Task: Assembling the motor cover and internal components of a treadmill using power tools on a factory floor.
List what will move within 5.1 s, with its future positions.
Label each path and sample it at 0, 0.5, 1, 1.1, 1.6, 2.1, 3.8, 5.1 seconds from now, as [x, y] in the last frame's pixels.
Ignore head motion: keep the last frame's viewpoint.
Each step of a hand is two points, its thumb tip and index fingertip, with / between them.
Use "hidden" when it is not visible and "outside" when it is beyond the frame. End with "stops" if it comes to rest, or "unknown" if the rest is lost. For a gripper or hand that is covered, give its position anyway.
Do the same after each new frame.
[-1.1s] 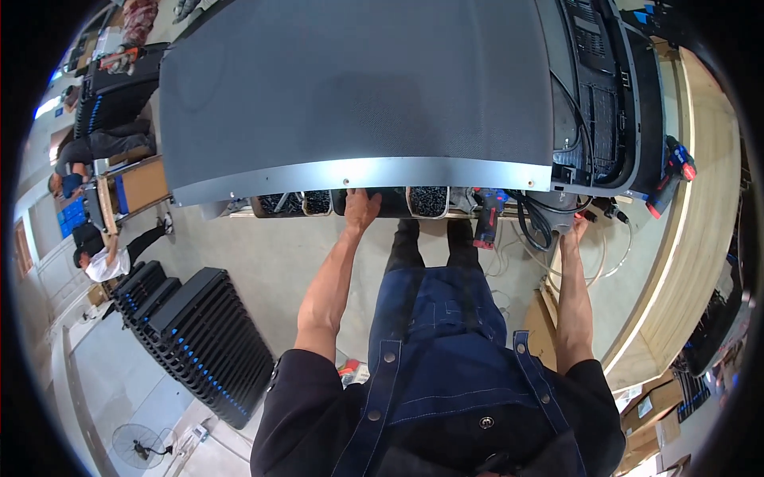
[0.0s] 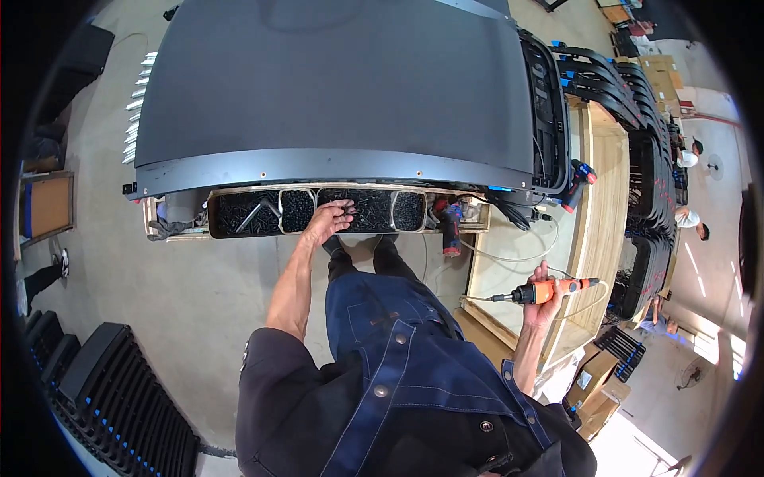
orange pneumatic screwdriver: [543, 291] [543, 285] [539, 260] [543, 260] [583, 247] [586, 190] [564, 211] [514, 182]
handful of small black screws: [346, 211] [360, 217] [409, 242] [420, 243] [483, 230] [508, 205] [442, 213] [376, 218]
left hand: [343, 209]/[352, 202] [356, 203]/[362, 208] [405, 234]/[412, 233] [415, 236]/[422, 236] [477, 217]/[483, 222] [509, 183]/[515, 192] [435, 191]/[443, 199] [370, 209]/[386, 203]
right hand: [558, 281]/[552, 273] [549, 279]/[556, 257] [542, 251]/[549, 226] [546, 252]/[554, 228] [579, 243]/[589, 222] [567, 181]/[583, 165] [551, 209]/[564, 179] [513, 179]/[516, 139]

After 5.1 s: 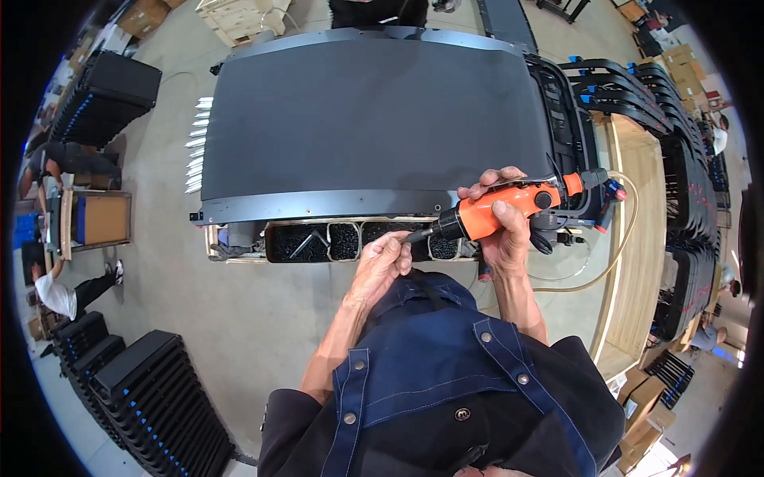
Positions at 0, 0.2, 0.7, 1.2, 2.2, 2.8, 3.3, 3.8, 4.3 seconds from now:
orange pneumatic screwdriver: [501, 209] [498, 206] [444, 205] [295, 198] [296, 205] [258, 218] [179, 203] [174, 210] [433, 283]
handful of small black screws: [400, 246] [396, 246] [355, 240] [322, 234] [285, 246] [262, 244] [236, 228] hidden hidden
left hand: [394, 239]/[410, 234] [392, 241]/[404, 237] [355, 230]/[366, 228] [315, 218]/[329, 223] [273, 241]/[283, 236] [247, 235]/[260, 229] [225, 216]/[233, 216] [248, 242]/[256, 251] [357, 250]/[365, 252]
right hand: [497, 206]/[503, 171] [495, 203]/[498, 171] [433, 198]/[446, 168] [278, 210]/[272, 182] [282, 216]/[290, 167] [247, 229]/[254, 187] [174, 221]/[169, 193] [174, 227]/[166, 203] [421, 269]/[438, 269]

